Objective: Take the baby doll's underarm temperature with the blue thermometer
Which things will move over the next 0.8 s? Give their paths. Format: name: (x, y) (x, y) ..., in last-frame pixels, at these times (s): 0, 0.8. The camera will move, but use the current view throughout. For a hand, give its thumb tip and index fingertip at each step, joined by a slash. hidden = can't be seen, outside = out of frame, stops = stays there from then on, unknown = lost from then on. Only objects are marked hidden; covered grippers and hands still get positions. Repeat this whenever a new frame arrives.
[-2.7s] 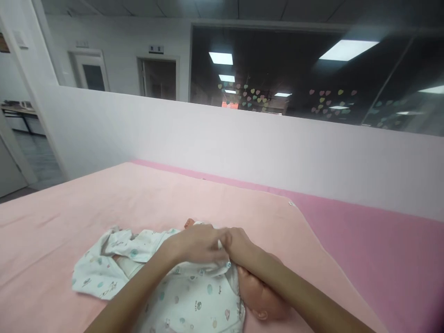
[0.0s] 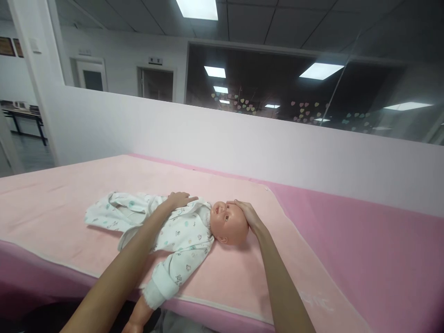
left hand: (197, 197)/(190, 201) (194, 205)/(196, 205)
right hand: (234, 200)/(228, 201) (206, 209)/(205, 215)

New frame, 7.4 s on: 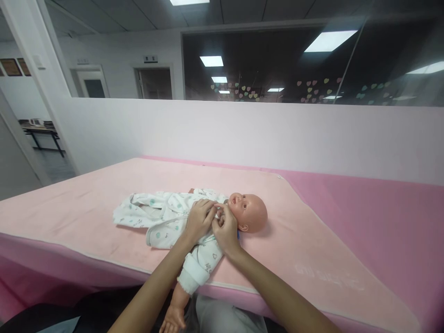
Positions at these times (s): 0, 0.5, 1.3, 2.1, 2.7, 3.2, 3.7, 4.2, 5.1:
left hand: (216, 207)/(221, 208) (217, 209)/(218, 214) (211, 200)/(215, 198) (216, 205)/(220, 206) (214, 209)/(217, 206) (211, 209)/(215, 206) (211, 208)/(214, 208) (211, 209)/(212, 210) (213, 211)/(215, 207)
right hand: (217, 219)/(215, 205) (216, 220)/(213, 209) (214, 215)/(210, 205) (220, 209)/(214, 207) stops

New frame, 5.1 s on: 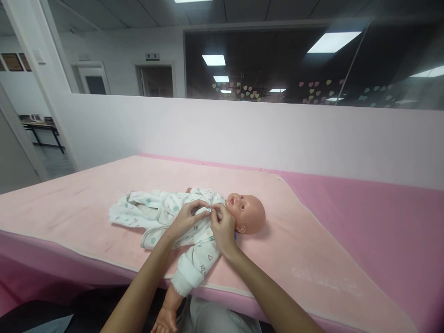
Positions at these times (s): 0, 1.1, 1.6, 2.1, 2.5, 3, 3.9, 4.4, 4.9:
left hand: (210, 211)/(212, 207) (210, 211)/(209, 208) (210, 210)/(210, 207) (208, 207)/(208, 204) (209, 207)/(212, 207) (209, 207)/(211, 205) (192, 217)/(193, 209) (196, 214)/(199, 209) (196, 212)/(200, 208)
right hand: (213, 209)/(210, 208) (214, 210)/(210, 204) (215, 211)/(208, 204) (214, 212)/(208, 203) (214, 210)/(212, 203) (215, 213)/(213, 201) (206, 214)/(198, 203) (200, 213)/(196, 209) (205, 209)/(198, 207)

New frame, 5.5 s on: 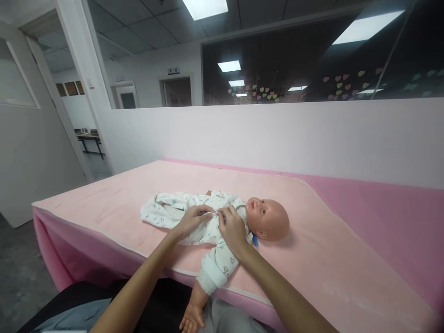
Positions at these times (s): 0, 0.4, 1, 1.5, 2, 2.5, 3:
left hand: (212, 214)/(216, 212) (215, 210)/(218, 207) (198, 215)/(202, 208) (196, 219)/(202, 211) (199, 217)/(202, 214) stops
right hand: (221, 212)/(217, 214) (217, 215)/(216, 210) (213, 214)/(210, 211) (202, 216)/(204, 214) stops

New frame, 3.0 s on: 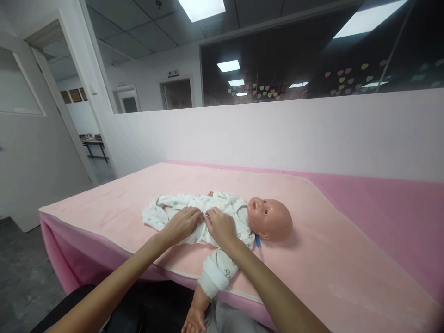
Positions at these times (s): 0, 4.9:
blue thermometer: (259, 247) (271, 262)
left hand: (199, 218)/(202, 218) (229, 290)/(243, 279)
right hand: (206, 215)/(208, 216) (273, 268)/(276, 283)

